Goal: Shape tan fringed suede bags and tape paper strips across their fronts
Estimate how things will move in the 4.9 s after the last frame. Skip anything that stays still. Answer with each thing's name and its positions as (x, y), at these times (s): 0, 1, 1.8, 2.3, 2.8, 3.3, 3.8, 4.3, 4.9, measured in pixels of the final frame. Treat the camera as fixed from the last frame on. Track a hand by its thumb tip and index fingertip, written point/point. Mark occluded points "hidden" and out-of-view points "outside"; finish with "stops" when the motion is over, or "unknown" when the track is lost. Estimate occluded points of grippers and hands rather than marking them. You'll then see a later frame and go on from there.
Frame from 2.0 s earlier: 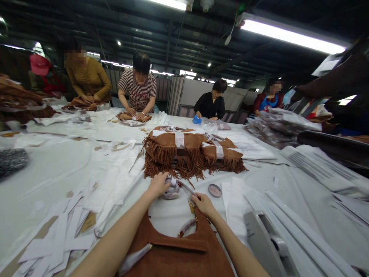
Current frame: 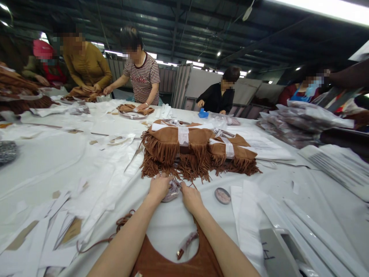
tan fringed suede bag: (176, 267) outside outside outside outside outside outside outside outside
left hand: (170, 185)/(174, 178) (169, 183)/(173, 176) (135, 199)/(135, 186) outside outside outside outside outside outside
right hand: (183, 189)/(182, 186) (199, 195)/(197, 189) outside/(232, 256) outside outside outside outside outside outside

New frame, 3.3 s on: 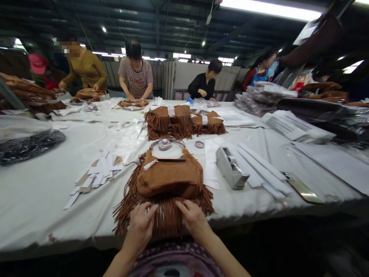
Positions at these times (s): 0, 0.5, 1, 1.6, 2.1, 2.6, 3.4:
left hand: (150, 215)/(157, 204) (165, 210)/(169, 205) (165, 206)/(168, 206) (169, 199)/(165, 203) (166, 202)/(166, 205) (168, 200)/(165, 205) (161, 205)/(164, 205)
right hand: (186, 210)/(177, 200) (181, 214)/(172, 205) (180, 206)/(175, 202) (179, 199)/(177, 201) (176, 199)/(177, 202) (175, 205)/(177, 201) (192, 203)/(189, 201)

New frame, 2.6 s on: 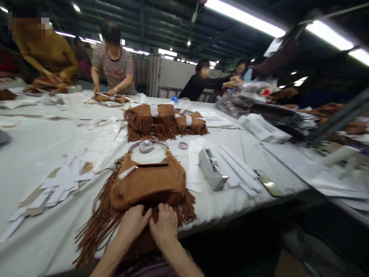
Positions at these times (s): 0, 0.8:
left hand: (149, 209)/(145, 215) (141, 215)/(144, 215)
right hand: (157, 214)/(159, 208) (175, 209)/(171, 208)

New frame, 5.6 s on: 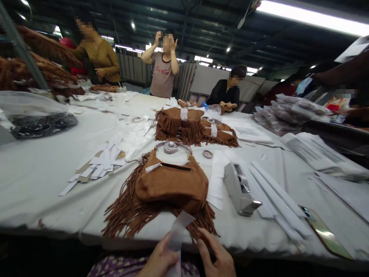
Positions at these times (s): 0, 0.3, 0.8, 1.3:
translucent white paper strip: (176, 237) (167, 228) hidden hidden
left hand: (180, 254)/(183, 229) (177, 248)/(181, 231) (154, 211)/(153, 200) unknown
right hand: (195, 240)/(192, 226) (174, 229)/(170, 216) unknown

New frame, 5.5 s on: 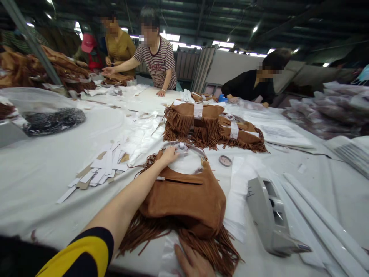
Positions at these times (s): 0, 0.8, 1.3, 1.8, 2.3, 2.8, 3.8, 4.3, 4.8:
tan fringed suede bag: hidden (176, 200) (173, 202) (174, 199) (174, 206) (175, 202) (171, 201) (168, 209) (171, 208)
translucent white paper strip: (170, 254) (161, 260) (159, 264) (163, 263) (163, 263) (163, 263) (163, 263) (163, 263) hidden
right hand: (177, 270)/(175, 244) (174, 271)/(169, 244) outside/(169, 245) outside/(177, 273) (213, 253)/(215, 240) (190, 215)/(191, 217) (178, 177)/(182, 177) (172, 178)/(178, 175) (172, 178)/(177, 175)

